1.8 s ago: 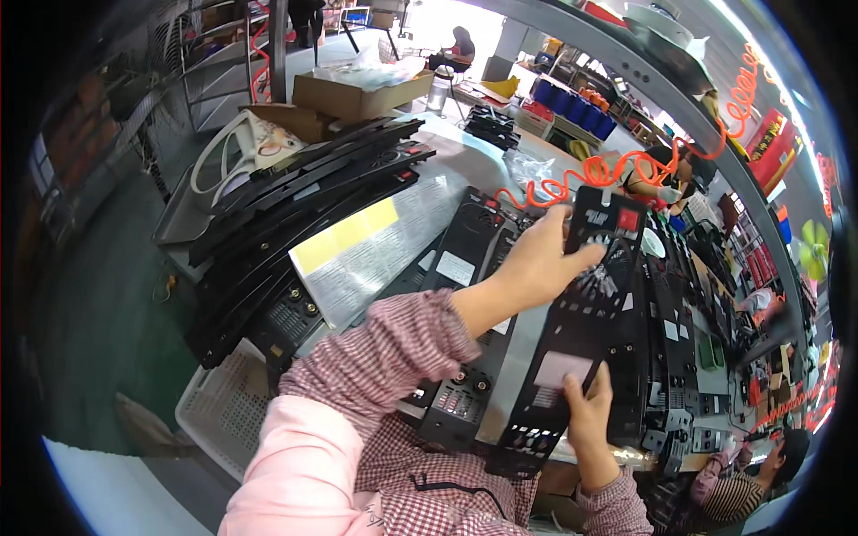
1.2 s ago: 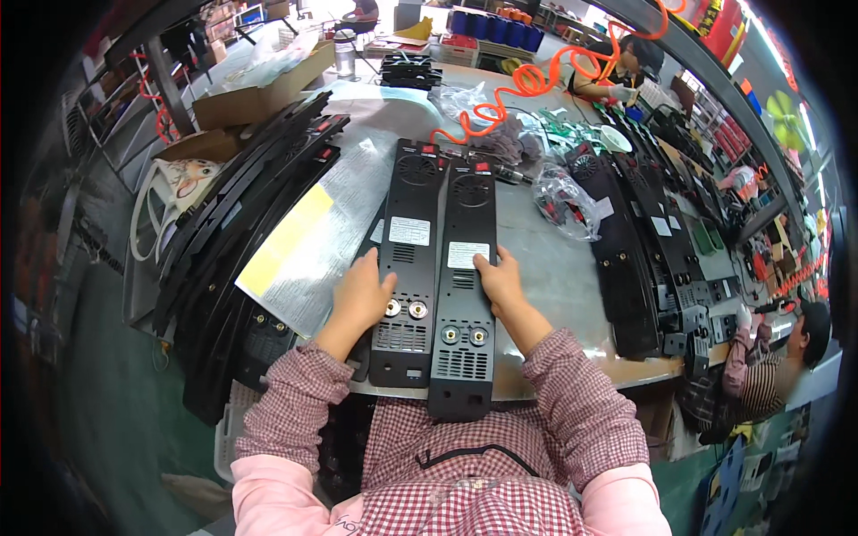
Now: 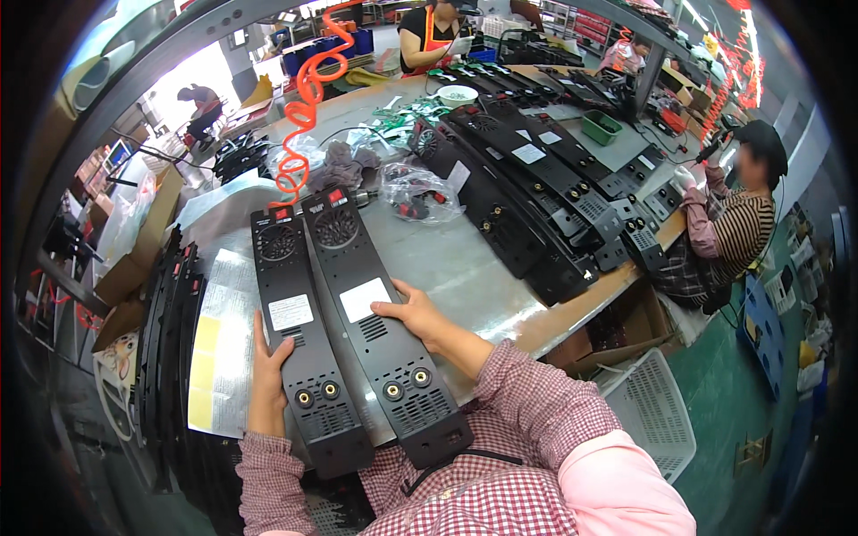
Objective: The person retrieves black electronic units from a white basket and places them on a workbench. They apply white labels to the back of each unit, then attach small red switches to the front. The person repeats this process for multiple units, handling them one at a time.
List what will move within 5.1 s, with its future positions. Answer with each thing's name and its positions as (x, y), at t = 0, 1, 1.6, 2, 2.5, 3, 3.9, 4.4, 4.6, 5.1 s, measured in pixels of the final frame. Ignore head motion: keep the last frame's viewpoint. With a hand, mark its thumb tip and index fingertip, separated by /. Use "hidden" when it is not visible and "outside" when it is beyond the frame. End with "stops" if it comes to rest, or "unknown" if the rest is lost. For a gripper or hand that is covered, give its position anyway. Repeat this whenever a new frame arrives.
black panel with label and red switch: (371, 318) (479, 240) (589, 145) (574, 150) (567, 160) (571, 154) stops
black panel with label and red switch: (295, 331) (548, 196) (586, 157) (575, 158) hidden hidden hidden hidden hidden hidden
black vented panel with brass terminals: hidden hidden hidden hidden hidden hidden (654, 487) (645, 490) (646, 485) (682, 465)
left hand: (293, 341)/(265, 311) (471, 239)/(492, 239) (581, 134)/(578, 144) (571, 142)/(574, 153) (565, 156)/(541, 141) (562, 342)/(584, 314) (569, 328)/(592, 314) (568, 327)/(585, 313) (571, 329)/(587, 314) (575, 330)/(593, 316)
right hand: (370, 307)/(374, 283) (513, 225)/(536, 191) (633, 160)/(617, 160) (612, 166)/(602, 164) (597, 173)/(597, 166) (707, 239)/(704, 232) (637, 513)/(641, 526) (646, 513)/(646, 519) (650, 509)/(650, 514) (688, 484)/(687, 491)

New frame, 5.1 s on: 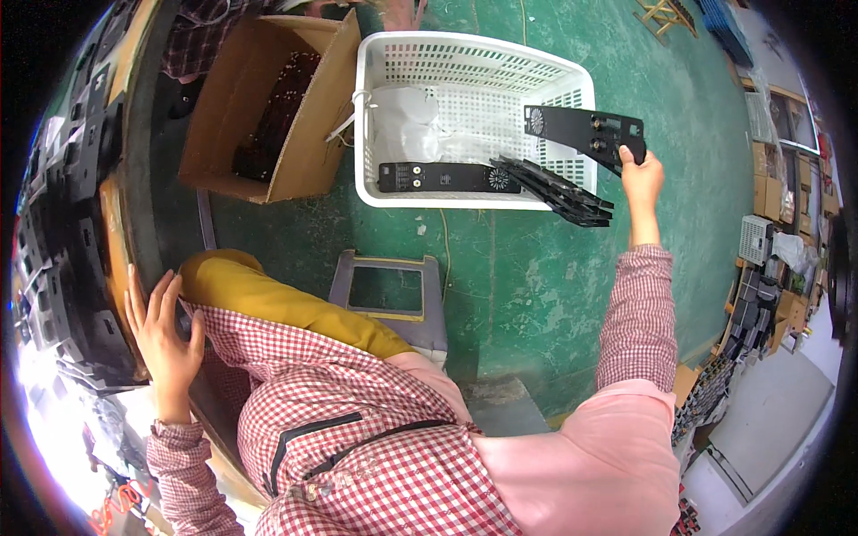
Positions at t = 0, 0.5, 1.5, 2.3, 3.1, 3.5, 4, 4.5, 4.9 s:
black vented panel with brass terminals: (583, 131) (601, 131) (193, 462) (194, 469) (199, 483) stops
black vented panel with brass terminals: (446, 177) (446, 177) (446, 177) (446, 177) (446, 177) (446, 177) (455, 180) (470, 186) (442, 193)
left hand: (188, 313)/(172, 277) (198, 311)/(180, 277) (221, 486)/(215, 475) (237, 499)/(229, 495) (188, 417)/(153, 393) (180, 312)/(158, 265) (147, 361)/(152, 336) (161, 397)/(167, 385) (156, 389)/(161, 376)
right hand: (621, 147)/(629, 151) (799, 292)/(807, 254) (245, 446)/(254, 443) (236, 447)/(253, 447) (281, 407)/(291, 411) (443, 200)/(442, 204) (404, 187)/(406, 187) (403, 188)/(404, 187) (418, 177)/(418, 175)

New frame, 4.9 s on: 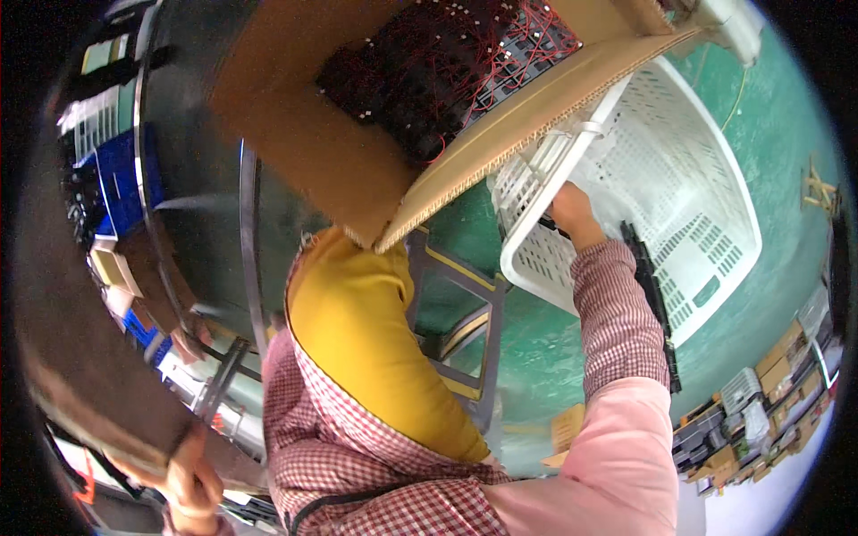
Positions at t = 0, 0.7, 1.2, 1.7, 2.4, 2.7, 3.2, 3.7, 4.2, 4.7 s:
black vented panel with brass terminals: hidden (194, 468) (194, 468) (194, 468) (216, 463) stops
black vented panel with brass terminals: (556, 225) outside outside (162, 467) (179, 404) (181, 406) (182, 423) (183, 437) stops
label sheet with yellow backing: (194, 460) (194, 460) (194, 460) (194, 460) (194, 460) (194, 460) (204, 445) (203, 444) (189, 436) (233, 528)
left hand: (177, 449)/(180, 429) outside outside (199, 508)/(167, 473) (255, 463)/(223, 452) (216, 463)/(201, 465) (204, 456)/(202, 463) (178, 443)/(170, 450) (165, 444)/(164, 440) (229, 514)/(224, 517)

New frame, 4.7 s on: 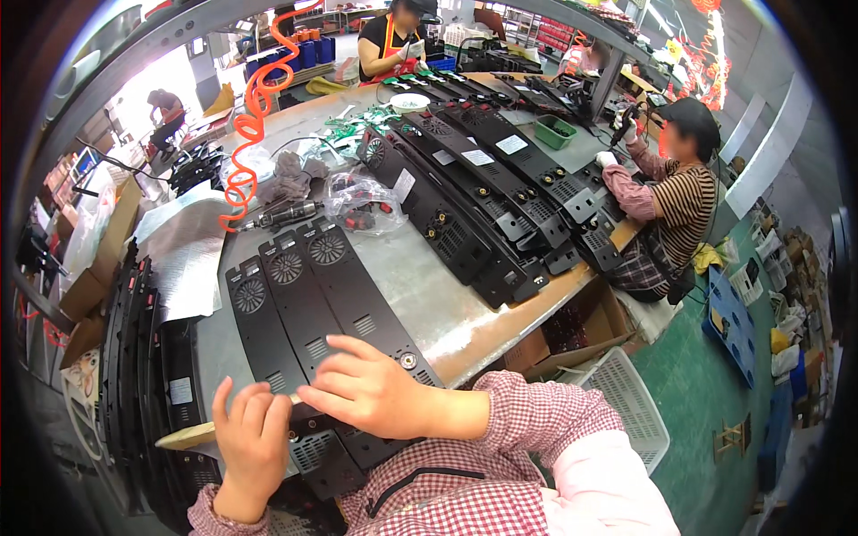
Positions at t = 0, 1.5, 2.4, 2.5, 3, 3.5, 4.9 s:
label sheet with yellow backing: (221, 429) (323, 465) (323, 447) stops
white printed label: hidden (339, 438) (309, 385) (294, 368) (269, 358) stops
left hand: (279, 411)/(276, 401) (288, 450)/(287, 449) (290, 410)/(285, 408) (283, 401)/(277, 397) (266, 376)/(263, 379) stops
right hand: (327, 407)/(304, 390) (351, 433)/(331, 425) (316, 368)/(309, 364) (304, 352)/(297, 346) (277, 353)/(265, 317) (278, 350)/(275, 319) (289, 351)/(276, 319)

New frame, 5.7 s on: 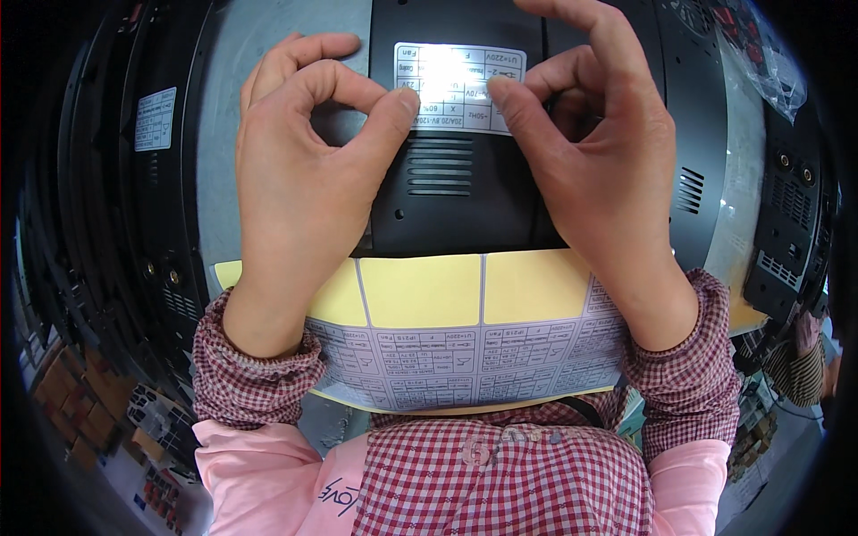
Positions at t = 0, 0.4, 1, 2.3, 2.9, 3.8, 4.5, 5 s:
label sheet with yellow backing: (440, 330) (440, 330) (464, 350) (512, 335) stops
white printed label: (460, 88) (458, 89) (492, 109) stops
white printed label: hidden hidden (634, 316) (677, 314) (700, 174) (614, 93) stops
left hand: (404, 107)/(375, 112) (457, 104)/(371, 32) (507, 148)/(494, 100) (542, 259)/(529, 258) (636, 151)/(614, 132) (549, 82)/(520, 66) (545, 80)/(513, 63) (545, 84)/(511, 64)
right hand: (511, 95)/(534, 2) (516, 90)/outside (590, 297)/(598, 281) (658, 322)/(664, 322) (701, 130)/(712, 38) (635, 86)/(676, 42) stops

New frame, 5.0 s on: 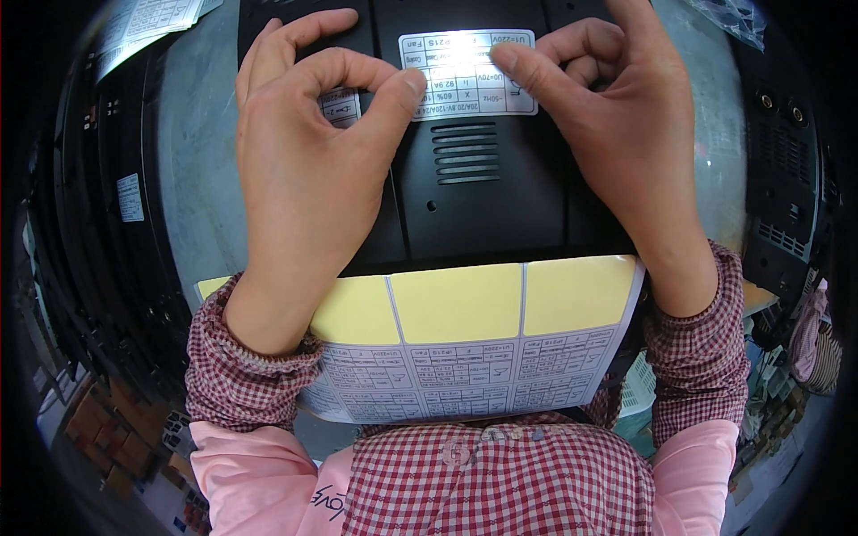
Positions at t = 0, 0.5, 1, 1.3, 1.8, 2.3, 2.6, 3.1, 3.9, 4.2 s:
label sheet with yellow backing: (432, 344) (432, 344) (436, 350) (443, 351) (522, 468) (529, 529) outside (522, 535) outside outside
white printed label: (468, 74) (469, 75) (496, 73) (486, 70) (513, 122) stops
left hand: (409, 92)/(377, 83) (423, 77)/(411, 6) (525, 149)/(512, 31) (505, 111)/(475, 4) (549, 506)/(660, 487) outside outside (199, 479)/(142, 364) outside outside
right hand: (507, 53)/outside (524, 25)/outside (626, 285)/(639, 295) (601, 371)/(598, 347) (606, 510)/(639, 506) outside outside outside/(747, 514) outside unknown

